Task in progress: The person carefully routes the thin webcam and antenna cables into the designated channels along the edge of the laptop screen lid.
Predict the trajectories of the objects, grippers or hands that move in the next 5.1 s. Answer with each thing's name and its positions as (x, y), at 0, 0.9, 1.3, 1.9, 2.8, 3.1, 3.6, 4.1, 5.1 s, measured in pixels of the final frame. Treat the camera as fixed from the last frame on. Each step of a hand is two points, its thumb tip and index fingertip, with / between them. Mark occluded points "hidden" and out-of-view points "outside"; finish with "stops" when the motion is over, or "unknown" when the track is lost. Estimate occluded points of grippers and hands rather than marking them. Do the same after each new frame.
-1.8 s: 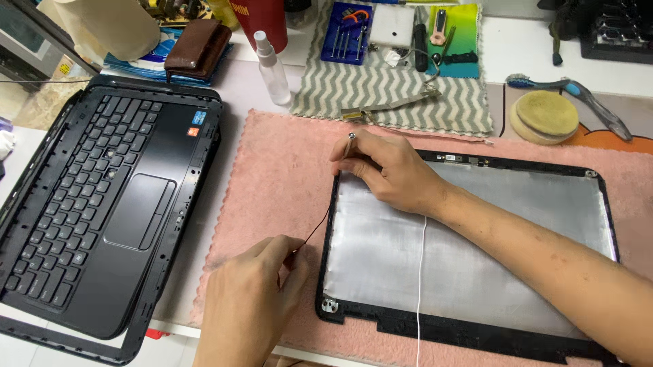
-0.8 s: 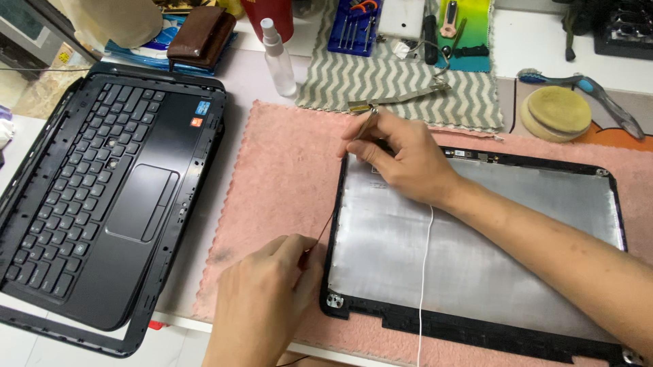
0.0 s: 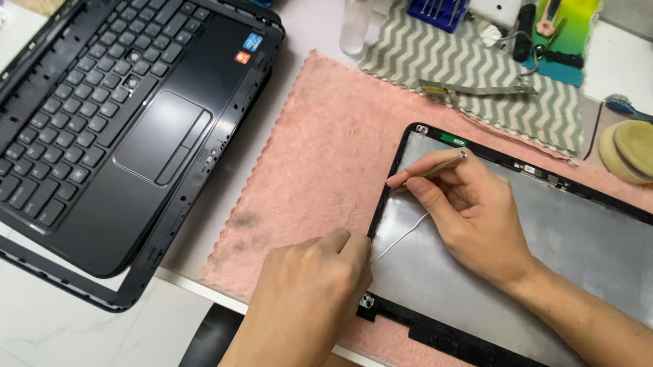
small silver screwdriver: (434, 169) (425, 187) (423, 188) (431, 180) (439, 171) (431, 176) (429, 179) (425, 182) (416, 208)
thin black antenna cable: (371, 234) (377, 216) (377, 217) (376, 219) (374, 225) (371, 236) (371, 237) stops
left hand: (351, 267)/(343, 278) (351, 267)/(366, 237) (355, 267)/(359, 251) (355, 269)/(352, 262) (349, 267)/(344, 271) (351, 262)/(341, 273) (349, 265)/(340, 275) (342, 269)/(337, 282) (349, 275)/(342, 289)
right hand: (414, 185)/(411, 180) (406, 197)/(402, 193) (404, 199)/(402, 195) (411, 189)/(408, 184) (422, 177)/(422, 173) (412, 182)/(410, 178) (408, 186)/(408, 180) (406, 188)/(405, 188) (395, 220)/(390, 215)

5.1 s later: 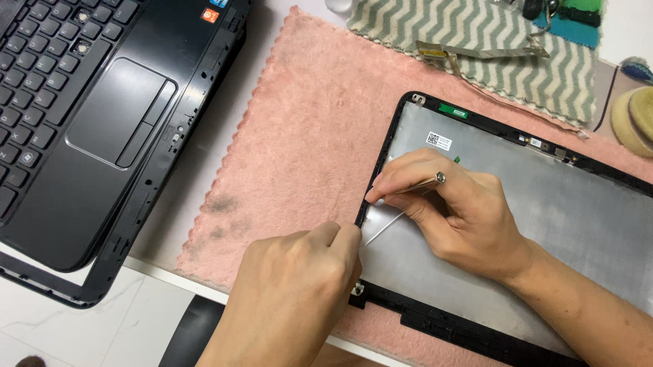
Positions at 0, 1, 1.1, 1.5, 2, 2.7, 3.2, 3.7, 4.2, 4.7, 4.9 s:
small silver screwdriver: (410, 188) (411, 181) (409, 182) (405, 186) (406, 192) (407, 193) (406, 193) (417, 186) (424, 183) (396, 231) (390, 235)
thin black antenna cable: (360, 222) (361, 222) (360, 223) (360, 222) (360, 223) (360, 221) (359, 222) (358, 230) (351, 250) (349, 255) (348, 256)
thin white antenna cable: (384, 228) (388, 228) (388, 228) (387, 229) (386, 229) (385, 229) (382, 230) (380, 231) (368, 235) (352, 252) (354, 254)
left hand: (339, 259)/(332, 274) (333, 269)/(337, 274) (331, 268)/(337, 272) (328, 266)/(335, 274) (328, 271)/(336, 275) (326, 273)/(339, 267) (322, 283)/(338, 269) (318, 270)/(327, 281) (335, 288)/(340, 272) (331, 287)/(333, 282) (325, 285)/(325, 293)
right hand: (387, 201)/(381, 196) (392, 190)/(388, 192) (391, 190)/(386, 191) (382, 198)/(380, 199) (383, 203)/(379, 201) (383, 204)/(381, 203) (382, 209)/(375, 210) (387, 205)/(383, 200) (393, 203)/(385, 200) (377, 246)/(369, 240) (372, 253)/(364, 246)

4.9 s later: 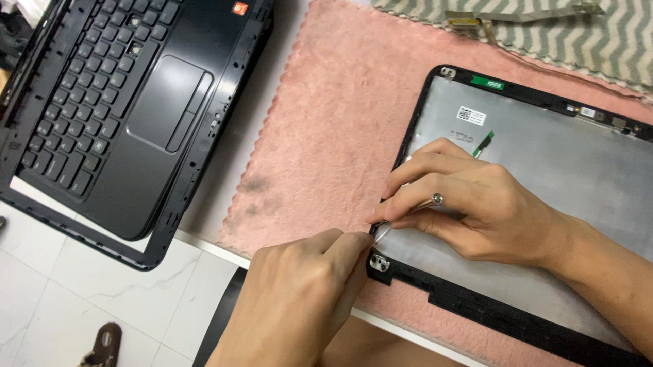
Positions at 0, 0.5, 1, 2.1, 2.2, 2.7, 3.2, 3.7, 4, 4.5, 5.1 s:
small silver screwdriver: (412, 209) (412, 207) (401, 202) outside outside outside (474, 185) (416, 194) (455, 180) (440, 208) (422, 243)
thin black antenna cable: (372, 232) (361, 246) (353, 240) (338, 260) (342, 252) (367, 289) (399, 318) (392, 314) (382, 302) (384, 298) (384, 295)
thin white antenna cable: (383, 234) (380, 237) (384, 221) (596, 268) (618, 258) (618, 213) (629, 353) stops
left hand: (350, 259)/(350, 266) (354, 263)/(348, 261) (349, 270)/(331, 282) (347, 286)/(366, 241) (350, 280)/(367, 235) (368, 321)/(387, 316) (417, 350)/(431, 332) (366, 310)/(391, 292) (343, 289)/(368, 267) (339, 286)/(363, 257) (341, 275)/(365, 252)
right hand: (394, 226)/(385, 219) (391, 226)/(382, 220) (412, 215)/(397, 201) outside outside outside (475, 205)/(462, 191) (418, 219)/(398, 215) (447, 181)/(427, 207) (448, 217)/(421, 210) (415, 242)/(405, 232)

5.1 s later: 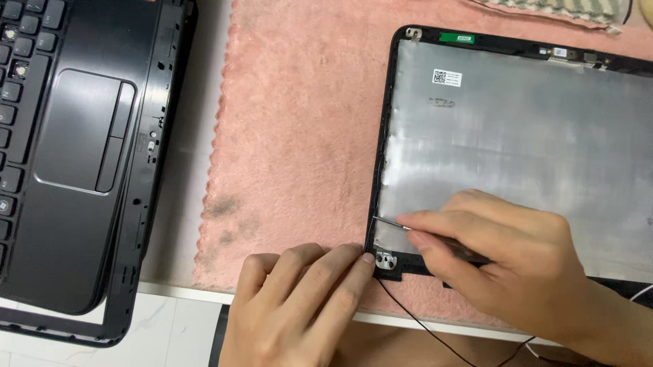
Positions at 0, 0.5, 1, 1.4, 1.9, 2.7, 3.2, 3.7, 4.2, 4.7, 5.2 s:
small silver screwdriver: (423, 233) (423, 239) (413, 236) (416, 237) (404, 232) (399, 228) (395, 226) (397, 227) (397, 228) (423, 237) (431, 220)
thin black antenna cable: (400, 306) (415, 301) (420, 297) (430, 290) (431, 279) (439, 254) (444, 254) (434, 276) (429, 286) (417, 298) (409, 301)
left hand: (348, 298)/(365, 260) (354, 287)/(369, 258) (361, 298)/(371, 256) (365, 272)/(380, 255) (376, 259)/(379, 255) (379, 234)/(385, 242) (379, 243)/(387, 245) (366, 263)/(369, 262) (358, 276)/(372, 264) (355, 282)/(371, 272) (355, 302)/(373, 278)
right hand: (416, 234)/(402, 226) (412, 233)/(404, 234) (416, 234)/(402, 236) (418, 234)/(401, 234) (421, 229)/(404, 232) (413, 247)/(404, 227) (411, 251)/(406, 229) (416, 239)/(403, 228) (419, 233)/(405, 227) (420, 235)/(410, 233) (441, 226)/(423, 220)

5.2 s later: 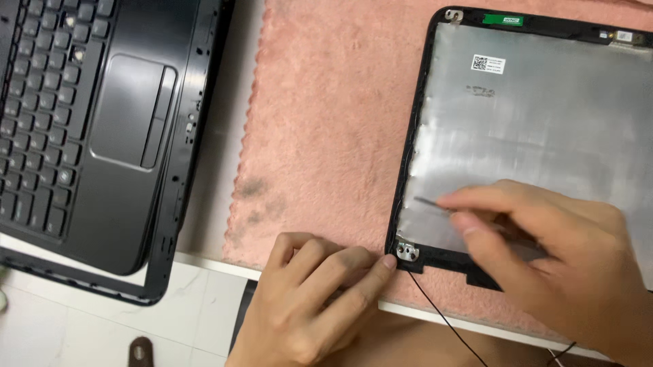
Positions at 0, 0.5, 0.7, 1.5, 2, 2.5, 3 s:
small silver screwdriver: (454, 212) (453, 322) (444, 313) (467, 258) (461, 229) (490, 257) (500, 311)
thin black antenna cable: (423, 292) (416, 283) (415, 284) (436, 251) (423, 226) (435, 238) (434, 249)
left hand: (368, 287)/(388, 266) (361, 294)/(377, 272) (358, 299)/(376, 274) (381, 288)/(385, 278) (380, 287)/(384, 272) (383, 276)/(383, 270) (386, 276)/(389, 271)
right hand: (465, 219)/(445, 212) (425, 335)/(428, 297) (438, 316)/(430, 294) (470, 258)/(445, 243) (465, 219)/(432, 215) (487, 236)/(452, 231) (526, 276)/(444, 261)

